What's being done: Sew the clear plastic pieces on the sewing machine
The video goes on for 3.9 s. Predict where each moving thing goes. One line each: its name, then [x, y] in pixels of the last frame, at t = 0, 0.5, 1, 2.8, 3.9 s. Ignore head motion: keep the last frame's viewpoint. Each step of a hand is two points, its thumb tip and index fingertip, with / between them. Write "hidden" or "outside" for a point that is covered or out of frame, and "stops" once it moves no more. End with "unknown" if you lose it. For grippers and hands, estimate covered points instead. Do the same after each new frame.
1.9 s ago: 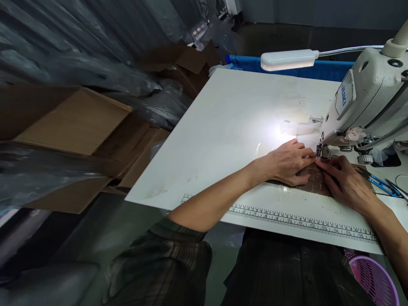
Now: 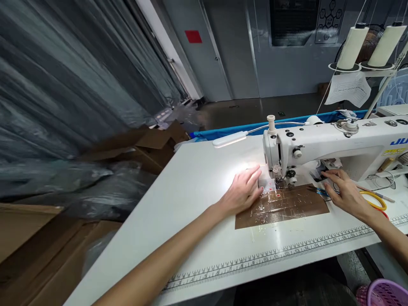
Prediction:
long translucent plastic strip: [321, 173] [316, 174] [255, 260] [223, 229] [282, 225]
left hand: [259, 187]/[262, 171] [243, 257]/[251, 224] [250, 272]/[238, 220] unknown
right hand: [324, 182]/[318, 173] [312, 172]/[308, 167] outside [310, 225]/[299, 215] [303, 219]/[296, 203]

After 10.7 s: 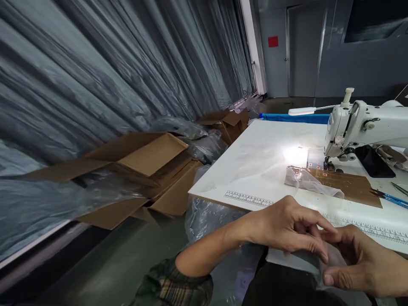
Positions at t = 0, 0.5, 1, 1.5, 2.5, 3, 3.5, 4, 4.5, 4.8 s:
long translucent plastic strip: [316, 259] [307, 170] [301, 167] [304, 168] [310, 181] [305, 170] [301, 166] [302, 166] [323, 179] [318, 173]
left hand: [326, 255]/[340, 236] [304, 164]/[303, 162] [296, 147]/[293, 150] [295, 146]/[289, 149] [284, 152]/[283, 158] [304, 138]/[311, 141] [303, 136]/[301, 138] [300, 134]/[301, 129] [315, 180]/[327, 177] [314, 158]/[311, 165]
right hand: [318, 279]/[311, 269] [311, 165]/[318, 176] [306, 153]/[311, 169] [316, 151]/[315, 165] [337, 179]/[342, 190] [323, 179]/[327, 185] [324, 180]/[329, 189] [325, 176]/[327, 185] [331, 173]/[326, 183] [328, 164]/[333, 175]

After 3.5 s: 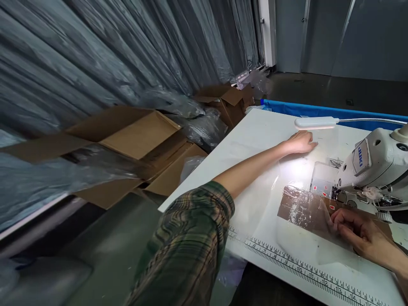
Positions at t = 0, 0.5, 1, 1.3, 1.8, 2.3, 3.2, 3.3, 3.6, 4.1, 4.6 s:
long translucent plastic strip: [305, 189] [306, 190] [334, 230] [328, 214] [328, 209] [326, 209] [318, 213] [318, 209] [318, 208] [318, 207] [320, 213]
left hand: [312, 145]/[310, 146] [310, 144]/[312, 136] [322, 227]/[339, 227] [326, 194]/[319, 198] [315, 181]/[308, 184] [315, 184]/[315, 178] [313, 209]/[313, 190] [312, 194]/[312, 181] [310, 191]/[311, 180] [309, 185]/[307, 177] [322, 245]/[318, 243]
right hand: [334, 223]/[338, 234] [336, 222]/[336, 226] [349, 235]/[335, 231] [346, 212]/[345, 215] [354, 205]/[350, 208] [342, 205]/[355, 212] [333, 215]/[323, 204] [336, 215]/[324, 204] [339, 208]/[328, 198] [343, 212]/[328, 201] [341, 214]/[326, 204]

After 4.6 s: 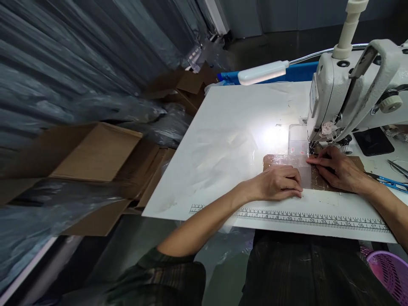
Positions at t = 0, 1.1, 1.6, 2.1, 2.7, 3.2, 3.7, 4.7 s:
long translucent plastic strip: [298, 171] [300, 173] [300, 172] [302, 163] [302, 165] stops
left hand: [303, 195]/[301, 195] [303, 195]/[300, 198] [304, 188]/[303, 185] [308, 163]/[308, 155] [307, 162]/[311, 150] [307, 162]/[311, 152] [308, 162]/[310, 152] [311, 164]/[306, 166]
right hand: [317, 166]/[304, 161] [321, 164]/[307, 160] [320, 172]/[308, 173] [320, 168]/[308, 169] [319, 168]/[307, 167] [320, 167]/[308, 168] [320, 168]/[306, 167] [321, 165]/[307, 161]

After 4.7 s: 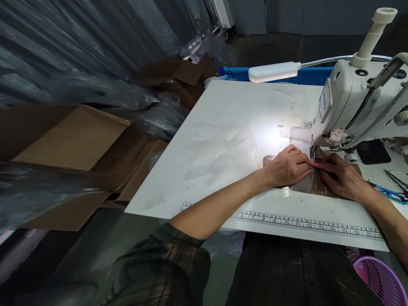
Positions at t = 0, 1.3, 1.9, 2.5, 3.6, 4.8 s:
left hand: [312, 168]/[306, 169] [301, 168]/[299, 172] [302, 170]/[298, 172] [304, 173]/[305, 172] [305, 173]/[304, 178] [303, 178]/[302, 181]
right hand: [322, 170]/[308, 165] [330, 163]/[317, 163] [313, 177]/[307, 171] [313, 172]/[310, 175] [322, 168]/[311, 162] [321, 172]/[309, 167]

